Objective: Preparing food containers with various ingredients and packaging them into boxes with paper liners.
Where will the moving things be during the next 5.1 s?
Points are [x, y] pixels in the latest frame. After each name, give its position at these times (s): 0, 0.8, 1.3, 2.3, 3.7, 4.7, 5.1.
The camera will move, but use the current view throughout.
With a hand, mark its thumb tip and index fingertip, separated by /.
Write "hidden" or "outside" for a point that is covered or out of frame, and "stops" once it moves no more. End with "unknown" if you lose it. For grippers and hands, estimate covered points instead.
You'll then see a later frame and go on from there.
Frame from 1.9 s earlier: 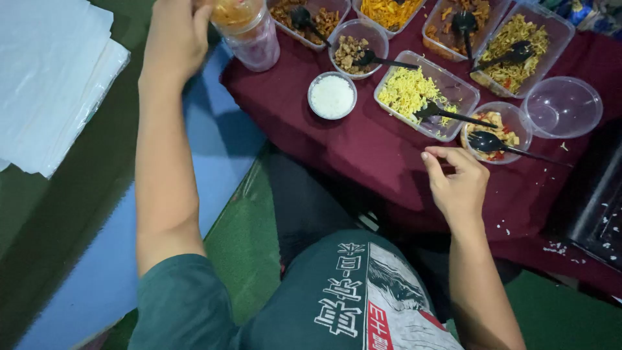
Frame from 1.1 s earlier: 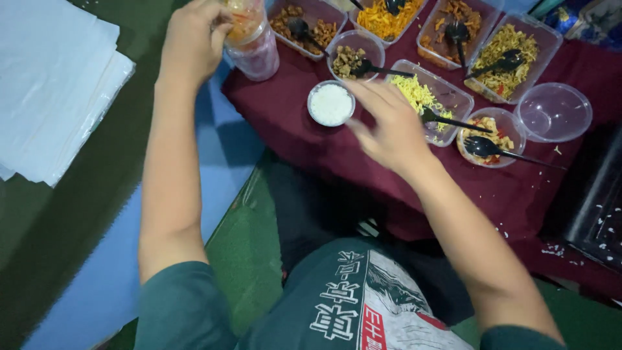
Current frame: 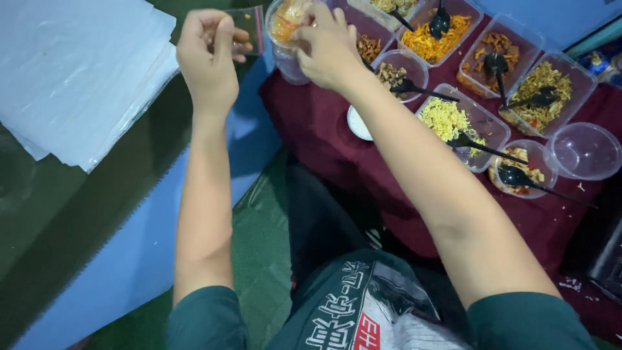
small clear zip bag: [243, 31] [424, 180] [453, 191] [490, 207] [486, 203] [490, 205] [466, 186]
black plastic spork: [533, 184] [533, 184] [533, 184] [533, 184] [533, 184] [520, 208] [544, 214]
left hand: [225, 20]/[229, 22] [417, 190]/[421, 162] [443, 210]/[442, 205] [487, 224]/[496, 224] [491, 210]/[490, 208] [478, 210]/[478, 205] [455, 190]/[455, 186]
right hand: [297, 48]/[292, 43] [432, 188]/[433, 183] [476, 214]/[479, 212] [500, 225]/[501, 221] [479, 224]/[494, 215] [566, 214]/[567, 210] [595, 226]/[584, 223]

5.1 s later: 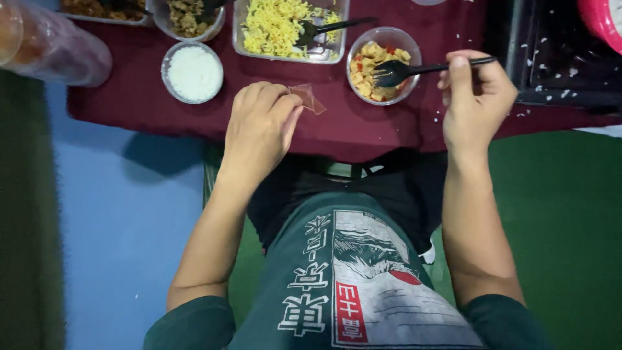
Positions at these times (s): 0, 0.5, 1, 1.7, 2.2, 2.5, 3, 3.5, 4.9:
small clear zip bag: [307, 98] [302, 97] [320, 94] [322, 90] [324, 88] [329, 89] [334, 87] [345, 77] hidden
black plastic spork: [416, 70] [413, 66] [401, 65] [395, 66] [413, 70] [398, 77] [395, 74] [423, 63] [442, 40]
left hand: [300, 109]/[296, 105] [295, 107]/[291, 103] [316, 103]/[312, 99] [318, 100]/[314, 94] [319, 99]/[317, 94] [325, 100]/[322, 93] [330, 95]/[327, 89] [339, 78]/[334, 72] [388, 71]/[384, 74]
right hand: [460, 56]/[451, 57] [460, 53]/[446, 57] [431, 66]/[421, 64] [423, 64]/[411, 66] [451, 62]/[444, 62] [417, 79]/[410, 77] [424, 70]/[417, 70] [460, 62]/[452, 60] [441, 31]/[433, 43]

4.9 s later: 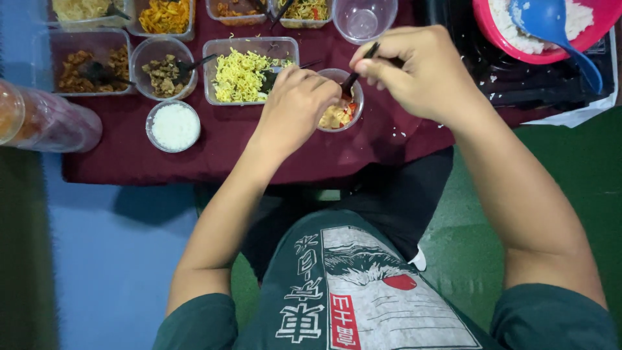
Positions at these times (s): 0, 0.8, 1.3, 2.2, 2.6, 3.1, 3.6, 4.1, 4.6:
black plastic spork: [358, 71] [361, 67] [354, 83] [362, 91] [356, 95] [358, 99] [376, 82] [345, 84] [378, 79]
left hand: [334, 100]/[331, 103] [328, 95]/[331, 94] [331, 97]/[335, 90] [309, 100]/[305, 99] [309, 104]/[307, 97] [309, 103]/[306, 97] [317, 102]/[313, 95] [322, 101]/[315, 99] [310, 85]/[305, 88]
right hand: [360, 64]/[356, 74] [373, 46]/[387, 74] [347, 84]/[343, 83] [381, 81]/[375, 82] [375, 86]/[370, 86] [387, 92]/[382, 92] [411, 77]/[403, 76] [353, 81]/[347, 79] [408, 56]/[401, 63]

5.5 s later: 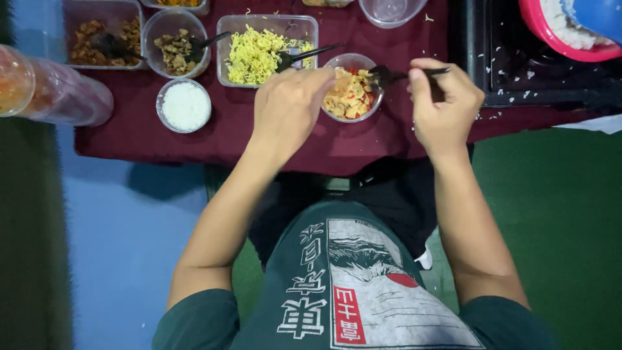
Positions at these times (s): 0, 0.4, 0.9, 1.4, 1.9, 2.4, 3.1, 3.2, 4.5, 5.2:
small clear zip bag: [336, 82] [331, 90] [333, 88] [333, 91] [339, 84] [337, 84] [333, 86] [333, 85] [338, 83] [339, 94]
black plastic spork: [400, 75] [382, 80] [379, 84] [389, 80] [390, 73] [394, 72] [383, 76] [378, 79] [403, 78] [363, 73]
left hand: [329, 79]/[332, 78] [324, 104]/[321, 94] [327, 101]/[326, 99] [327, 98]/[328, 98] [339, 93]/[334, 93] [339, 96]/[335, 93] [328, 93]/[322, 91] [326, 93]/[321, 92] [328, 92]/[324, 92] [341, 102]/[330, 101]
right hand: [419, 69]/[410, 75] [399, 75]/[393, 77] [399, 86]/[396, 82] [420, 82]/[413, 79] [423, 68]/[418, 68] [419, 57]/[418, 58] [401, 76]/[396, 75] [391, 80]/[387, 78] [436, 70]/[433, 71] [359, 72]/[358, 70]

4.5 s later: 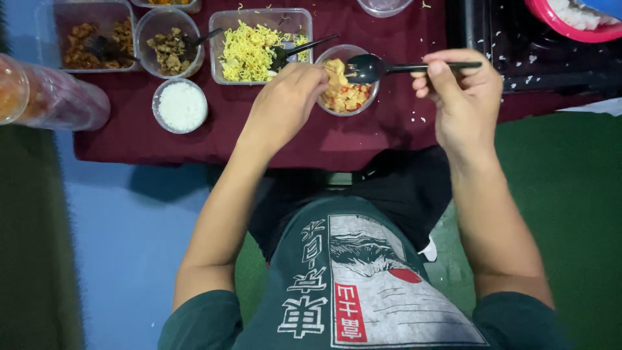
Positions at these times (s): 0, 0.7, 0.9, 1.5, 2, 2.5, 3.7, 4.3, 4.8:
small clear zip bag: [332, 76] [333, 88] [336, 86] [332, 82] [335, 113] [338, 143] [258, 112] [257, 102] [248, 100]
black plastic spork: [398, 68] [356, 65] [351, 69] [403, 48] [366, 80] stops
left hand: [322, 86]/[318, 86] [336, 96]/[325, 95] [338, 89]/[332, 80] [325, 75]/[320, 79] [350, 105]/[351, 102] [325, 149]/[326, 143] [243, 110]/[238, 104] [250, 82]/[247, 92] [263, 109]/[254, 105]
right hand: [431, 59]/[428, 59] [352, 64]/[351, 62] [346, 68]/[342, 67] [426, 24]/[422, 27] [371, 113]/[396, 59] [338, 145]/[337, 141] [341, 114]/[346, 96] [357, 109]/[360, 108] [366, 101]/[369, 101]

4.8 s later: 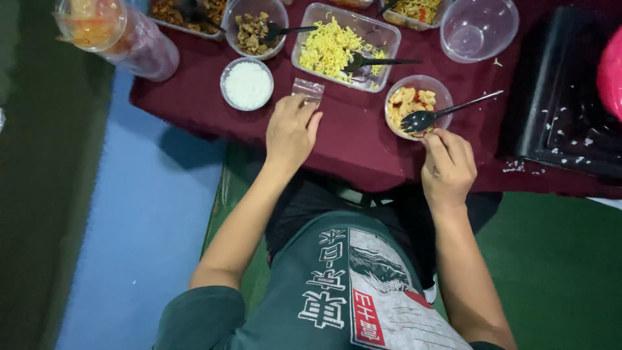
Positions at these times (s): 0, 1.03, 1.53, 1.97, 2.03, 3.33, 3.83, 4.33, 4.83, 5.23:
orange-stained zip bag: hidden hidden hidden hidden hidden [69, 30] outside [77, 54] [275, 145] [344, 169]
left hand: [321, 112]/[314, 105] [211, 77]/[211, 76] unknown
right hand: [425, 134]/[427, 135] [423, 151]/[425, 155] [413, 152]/[412, 154] [410, 153]/[409, 154] [410, 153]/[409, 153] [128, 35]/[108, 30] [103, 55]/[90, 27] [107, 42]/[112, 41] [276, 137]/[274, 128] [348, 160]/[350, 155]

